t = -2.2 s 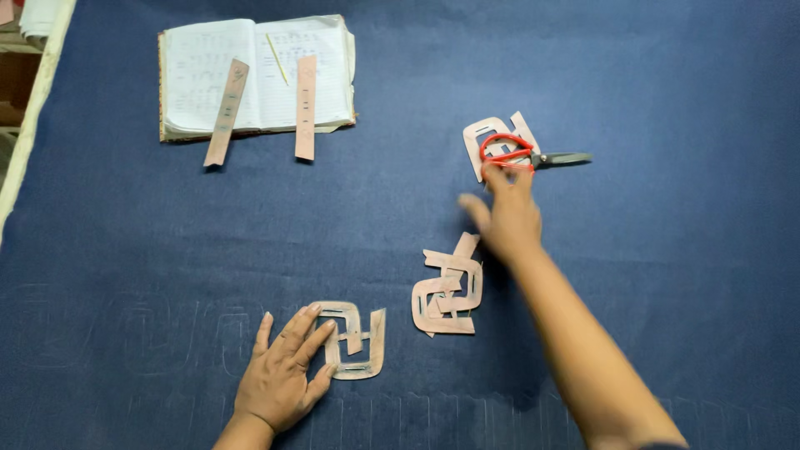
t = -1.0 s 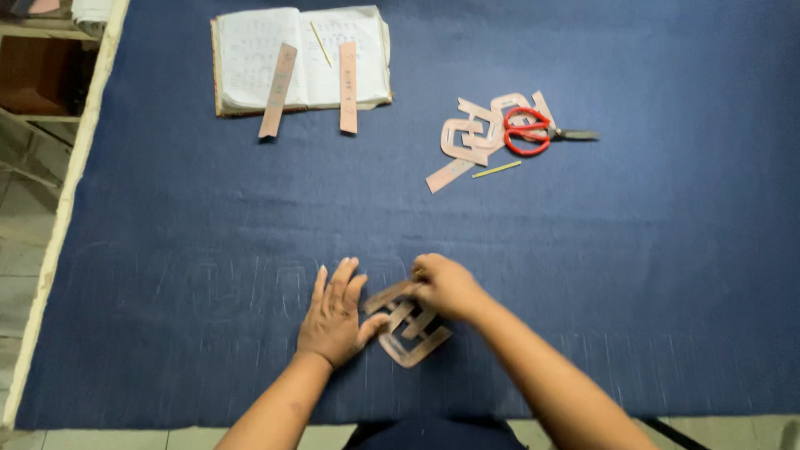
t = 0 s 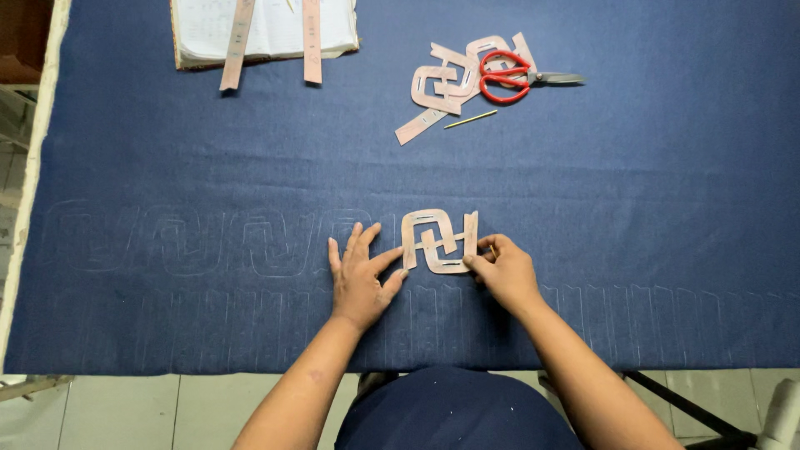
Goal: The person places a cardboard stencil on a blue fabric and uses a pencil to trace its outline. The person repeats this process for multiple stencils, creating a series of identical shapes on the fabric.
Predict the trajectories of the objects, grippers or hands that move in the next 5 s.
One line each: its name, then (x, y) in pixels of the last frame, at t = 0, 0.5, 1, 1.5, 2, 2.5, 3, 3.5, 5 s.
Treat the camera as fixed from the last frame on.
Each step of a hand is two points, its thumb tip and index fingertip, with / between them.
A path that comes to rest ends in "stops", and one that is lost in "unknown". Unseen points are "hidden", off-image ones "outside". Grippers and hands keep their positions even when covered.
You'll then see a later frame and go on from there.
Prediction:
thin yellow tracing pencil: hidden (496, 233) (493, 228) (492, 228) (489, 228) (431, 210) (403, 250) (403, 219) (463, 238)
left hand: (404, 275)/(401, 251) (403, 270)/(401, 249) (403, 270)/(401, 249) (400, 269)/(399, 247) (401, 271)/(408, 248) (443, 274)/(432, 247) (442, 294)/(442, 274) (443, 265)/(423, 241) (435, 278)/(435, 251)
right hand: (467, 257)/(479, 247) (476, 238)/(486, 215) (474, 240)/(478, 208) (474, 241)/(478, 210) (471, 238)/(475, 206) (436, 216)/(429, 210) (400, 255)/(400, 254) (401, 219)/(398, 216) (468, 244)/(466, 237)

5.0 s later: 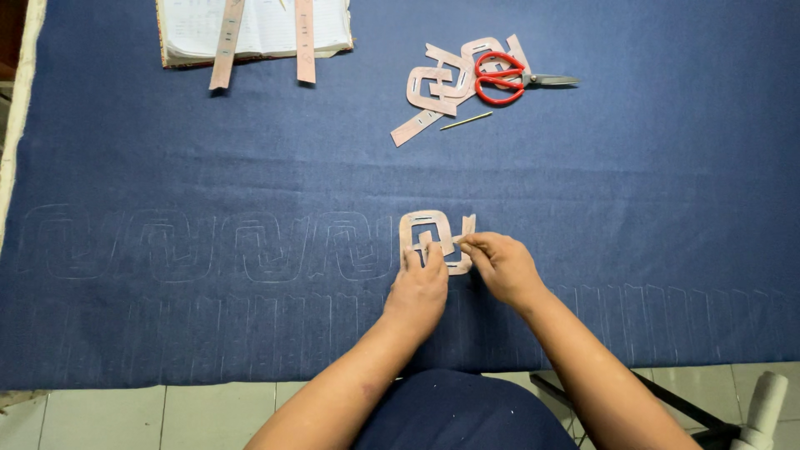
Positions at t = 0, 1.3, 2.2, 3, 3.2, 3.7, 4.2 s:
thin yellow tracing pencil: (462, 241) (450, 235) (423, 249) (411, 268) (409, 254) (427, 237) (437, 225)
left hand: (435, 281)/(434, 254) (404, 264)/(407, 247) (399, 261)/(402, 256) (390, 254)/(404, 252) (395, 257)/(402, 254) (406, 262)/(405, 245) (406, 263)/(420, 244)
right hand: (467, 247)/(464, 241) (448, 235)/(449, 231) (427, 256)/(424, 249) (413, 277)/(409, 269) (414, 259)/(412, 254) (427, 237)/(427, 232) (435, 231)/(435, 226)

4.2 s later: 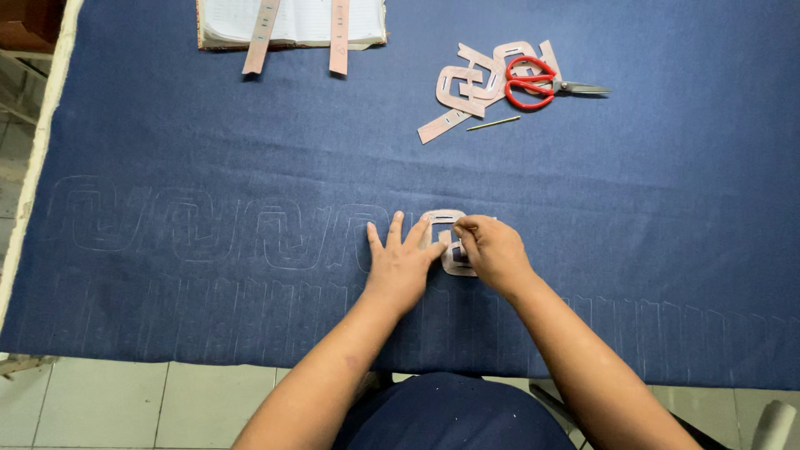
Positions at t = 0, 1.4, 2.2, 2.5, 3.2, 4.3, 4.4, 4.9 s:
thin yellow tracing pencil: (460, 225) (479, 260) (494, 222) (498, 216) (511, 214) (489, 273) (483, 272) (468, 272)
left hand: (426, 261)/(441, 242) (449, 263)/(458, 235) (451, 262)/(464, 236) (462, 257)/(481, 236) (463, 256)/(482, 234) (454, 251)/(466, 240) (452, 254)/(458, 236) (432, 251)/(445, 235)
right hand: (458, 230)/(458, 226) (478, 265)/(476, 259) (495, 225)/(495, 222) (498, 215)/(496, 212) (510, 213)/(510, 210) (486, 279)/(486, 273) (484, 279)/(484, 272) (470, 280)/(468, 273)

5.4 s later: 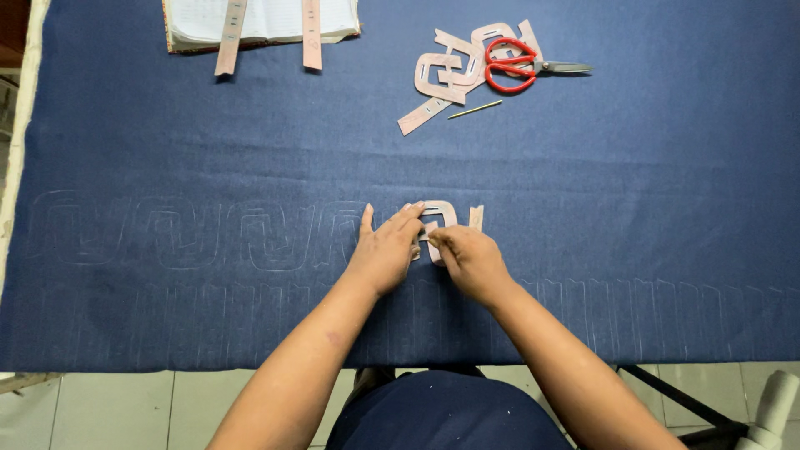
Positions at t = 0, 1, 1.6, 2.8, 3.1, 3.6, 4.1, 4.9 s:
tan interlocking-loop cardboard stencil: (445, 233) (446, 233) (440, 232) (440, 233) (461, 257) (536, 239) (527, 238) (530, 236)
thin yellow tracing pencil: (434, 236) (476, 252) (452, 203) hidden hidden (599, 249) (580, 257) (578, 242)
left hand: (414, 249)/(419, 230) (434, 257)/(422, 233) stops
right hand: (439, 246)/(434, 239) (472, 253)/(472, 248) (448, 205)/(450, 200) (439, 205)/(432, 192) (454, 229)/(466, 215) (572, 246)/(573, 246) (559, 252)/(568, 249) (567, 245)/(568, 230)

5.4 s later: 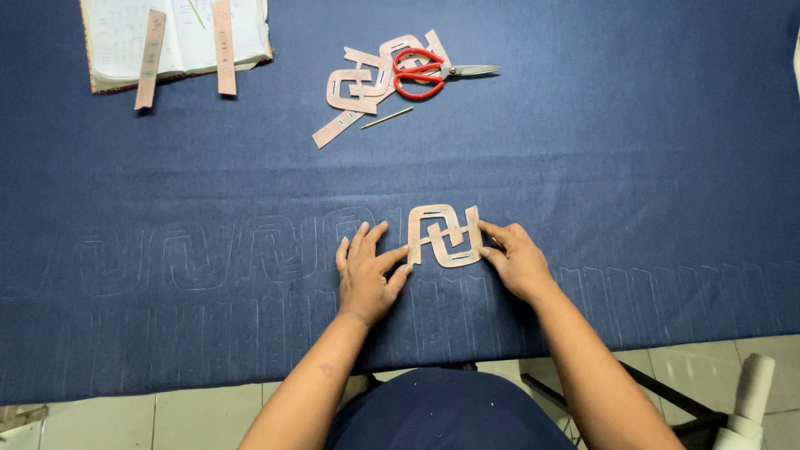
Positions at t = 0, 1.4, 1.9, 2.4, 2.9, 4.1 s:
thin yellow tracing pencil: (494, 239) (486, 229) (409, 252) (411, 209) (434, 197) (480, 240)
right hand: (483, 250)/(480, 224) (472, 230)/(474, 221) (407, 250)/(407, 250) (408, 214)/(410, 215) (432, 197)/(433, 196) (478, 242)/(476, 237)

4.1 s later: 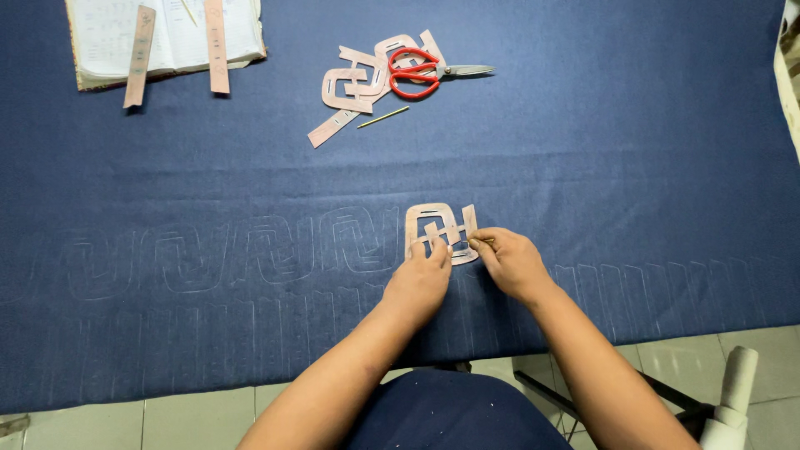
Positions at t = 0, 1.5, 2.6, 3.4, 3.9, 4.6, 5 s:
thin yellow tracing pencil: (476, 239) (451, 211) (431, 259) (417, 263) (433, 246) (437, 219) (448, 227)
left hand: (437, 274)/(446, 246) (408, 261)/(411, 238) (404, 254)/(410, 240) (406, 252)/(410, 238) (406, 249)/(410, 239) (407, 253)/(412, 231) (422, 254)/(429, 234)
right hand: (474, 241)/(472, 236) (449, 212)/(449, 207) (432, 263)/(427, 257) (420, 272)/(414, 264) (432, 251)/(431, 245) (435, 221)/(436, 218) (445, 230)/(445, 226)

